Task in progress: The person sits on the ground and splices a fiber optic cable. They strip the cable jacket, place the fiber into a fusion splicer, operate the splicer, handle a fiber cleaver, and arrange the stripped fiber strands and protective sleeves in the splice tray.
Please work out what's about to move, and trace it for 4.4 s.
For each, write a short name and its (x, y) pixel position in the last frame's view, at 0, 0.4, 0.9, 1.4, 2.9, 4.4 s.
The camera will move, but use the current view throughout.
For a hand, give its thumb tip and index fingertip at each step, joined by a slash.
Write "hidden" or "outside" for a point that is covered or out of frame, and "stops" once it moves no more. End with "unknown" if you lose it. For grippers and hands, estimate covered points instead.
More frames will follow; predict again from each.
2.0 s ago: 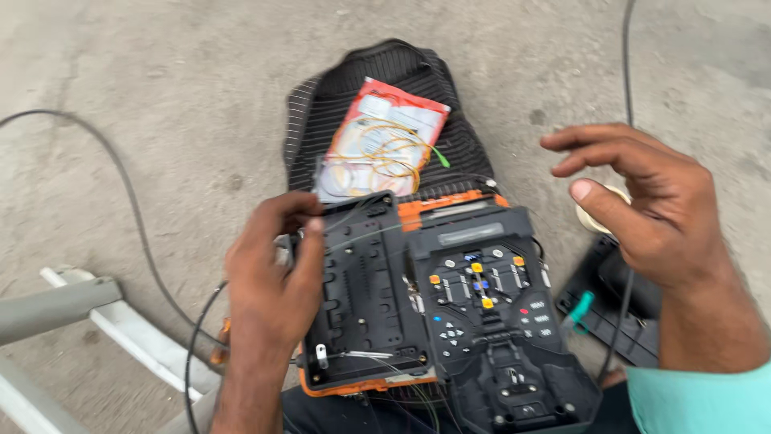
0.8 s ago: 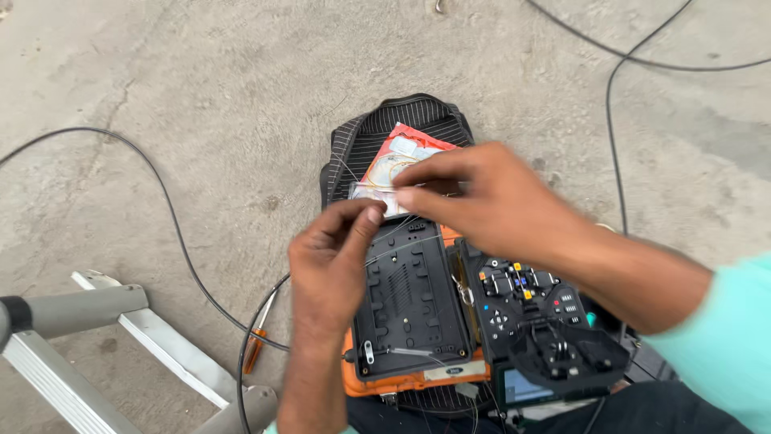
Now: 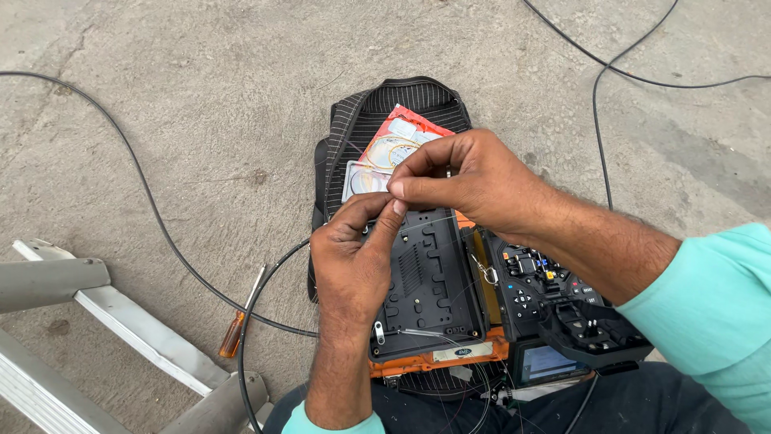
thin optical fiber strand: (393, 193) (396, 193) (397, 195) (400, 197) (407, 201) (335, 214)
left hand: (400, 205)/(405, 201) (395, 208)/(400, 202) (396, 207)/(399, 205) (403, 210)/(405, 203) (407, 211)/(409, 205) (320, 220)/(321, 212)
right hand: (401, 187)/(395, 190) (409, 184)/(399, 184) (410, 185)/(402, 186) (416, 185)/(408, 186) (418, 191)/(412, 193) (411, 38)/(410, 58)

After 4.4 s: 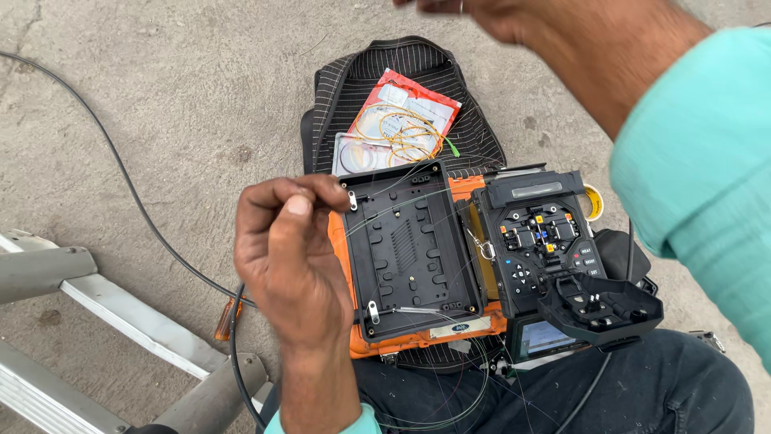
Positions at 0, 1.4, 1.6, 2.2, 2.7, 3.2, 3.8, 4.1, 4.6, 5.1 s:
thin optical fiber strand: (316, 193) hidden hidden hidden hidden outside outside outside outside outside
left hand: (296, 200)/(297, 192) (229, 178)/(215, 162) outside/(3, 191) outside/(701, 347) (529, 424)/(516, 373) outside outside outside outside outside/(624, 433)
right hand: outside/(392, 10) outside unknown

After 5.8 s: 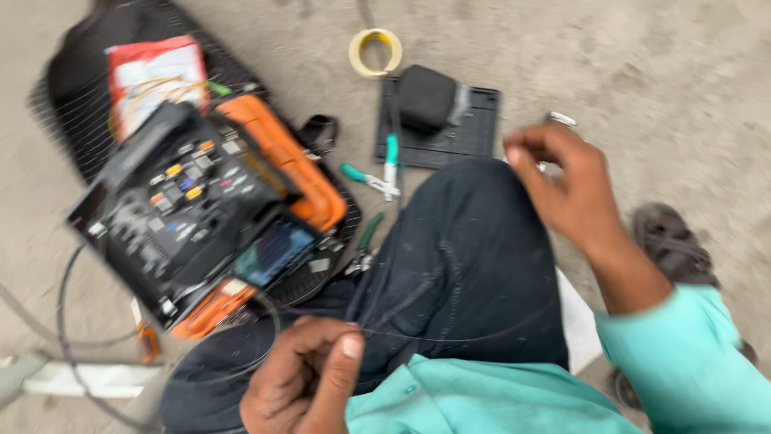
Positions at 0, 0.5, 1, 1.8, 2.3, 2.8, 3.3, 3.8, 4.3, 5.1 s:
thin optical fiber strand: (364, 328) (367, 375) (392, 378) (352, 363) (339, 362) (414, 332) (434, 357) (419, 364) (421, 360) (444, 371)
dark green-handled fiber stripper: (364, 247) (364, 247) (361, 256) (372, 159) (419, 213) (461, 327) (466, 351) (456, 360) (462, 357) (468, 349)
left hand: (352, 343)/(344, 337) (357, 389)/(350, 387) (382, 391)/(379, 386) (345, 376)/(339, 373) (330, 380)/(322, 376) (405, 349)/(404, 345) (424, 365)/(420, 363) (414, 377)/(406, 376) (414, 373)/(407, 378) (435, 384)/(423, 401)
right hand: (506, 159)/(503, 155) (380, 223)/(381, 213) (378, 253)/(362, 240) (374, 182)/(374, 175) (460, 206)/(462, 198) (467, 320)/(436, 293) (443, 385)/(436, 331) (437, 369)/(413, 335) (437, 364)/(431, 348) (442, 341)/(440, 330)

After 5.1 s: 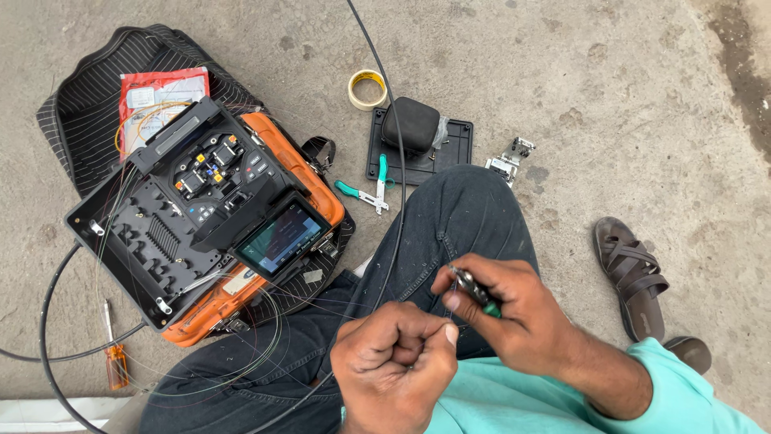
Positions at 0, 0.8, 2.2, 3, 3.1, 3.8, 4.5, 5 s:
thin optical fiber strand: (454, 316) (458, 302) (481, 294) (454, 233) (445, 230) (459, 231) (433, 291) (433, 302)
dark green-handled fiber stripper: (475, 292) (490, 295) (555, 270) (550, 219) (546, 236) stops
silver fiber cleaver: (508, 163) (508, 163) (508, 163) (508, 163) (508, 163) (544, 160) (440, 256) (445, 267)
left hand: (446, 330)/(437, 342) (455, 315)/(447, 324) (470, 307)/(464, 298) (440, 242)/(435, 231) (432, 242)/(429, 232) (448, 243)/(442, 233) (431, 301)/(425, 288) (429, 314)/(423, 299)
right hand: (448, 301)/(444, 293) (456, 313)/(439, 299) (488, 286)/(490, 282) (505, 226)/(529, 202) (498, 197)/(532, 167) (560, 181)/(549, 129) (464, 291)/(433, 223) (471, 305)/(435, 230)

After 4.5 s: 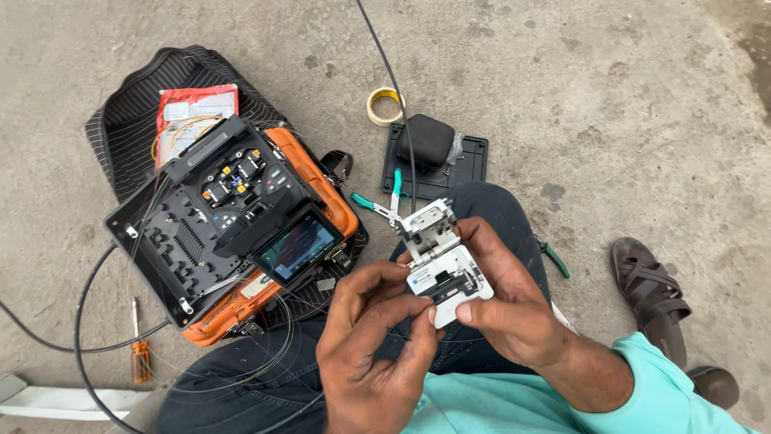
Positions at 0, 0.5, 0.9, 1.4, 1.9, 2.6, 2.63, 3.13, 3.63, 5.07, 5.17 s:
silver fiber cleaver: (445, 270) (448, 282) (454, 285) (455, 289) (444, 288) (454, 279) (454, 278) (455, 281) (456, 281) (564, 254) (575, 217)
left hand: (432, 313)/(427, 300) (430, 326)/(424, 311) (431, 331)/(432, 313) (430, 320)/(409, 299) (416, 326)/(427, 299) (462, 341)/(453, 280) (464, 341)/(454, 281) (487, 318)/(460, 264) (450, 254)/(435, 213) unknown
right hand: (464, 305)/(438, 238) (469, 319)/(439, 245) (466, 311)/(447, 249) (460, 306)/(447, 254) (458, 339)/(440, 255) (478, 330)/(448, 243) (478, 330)/(448, 243) (473, 347)/(462, 226) (451, 319)/(469, 222) (594, 290)/(597, 219) (565, 244)/(582, 185)

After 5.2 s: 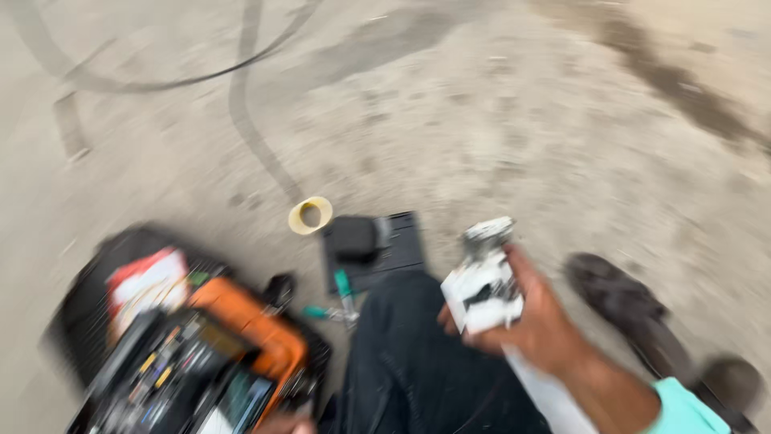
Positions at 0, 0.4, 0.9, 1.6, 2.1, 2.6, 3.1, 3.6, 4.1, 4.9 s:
thin optical fiber strand: hidden (312, 368) (269, 362) (130, 344) (188, 322) (187, 332) (194, 331) (194, 330) (192, 331) (196, 326)
silver fiber cleaver: (483, 283) (451, 230) stops
left hand: (300, 414)/(297, 407) (306, 386)/(304, 377) (279, 367)/(283, 348) (45, 417)/(35, 392) (175, 373)/(152, 356) (151, 353)/(148, 345) (151, 351)/(148, 342) (152, 352)/(147, 344) (157, 361)/(149, 352) (155, 421)/(135, 415)
right hand: (468, 326)/(470, 258) (422, 248)/(448, 208) (284, 358)/(265, 340) (143, 341)/(132, 335) (198, 318)/(194, 314) (201, 330)/(190, 328) (207, 330)/(196, 326) (207, 330)/(197, 326) (206, 332)/(196, 327) (208, 324)/(199, 322)

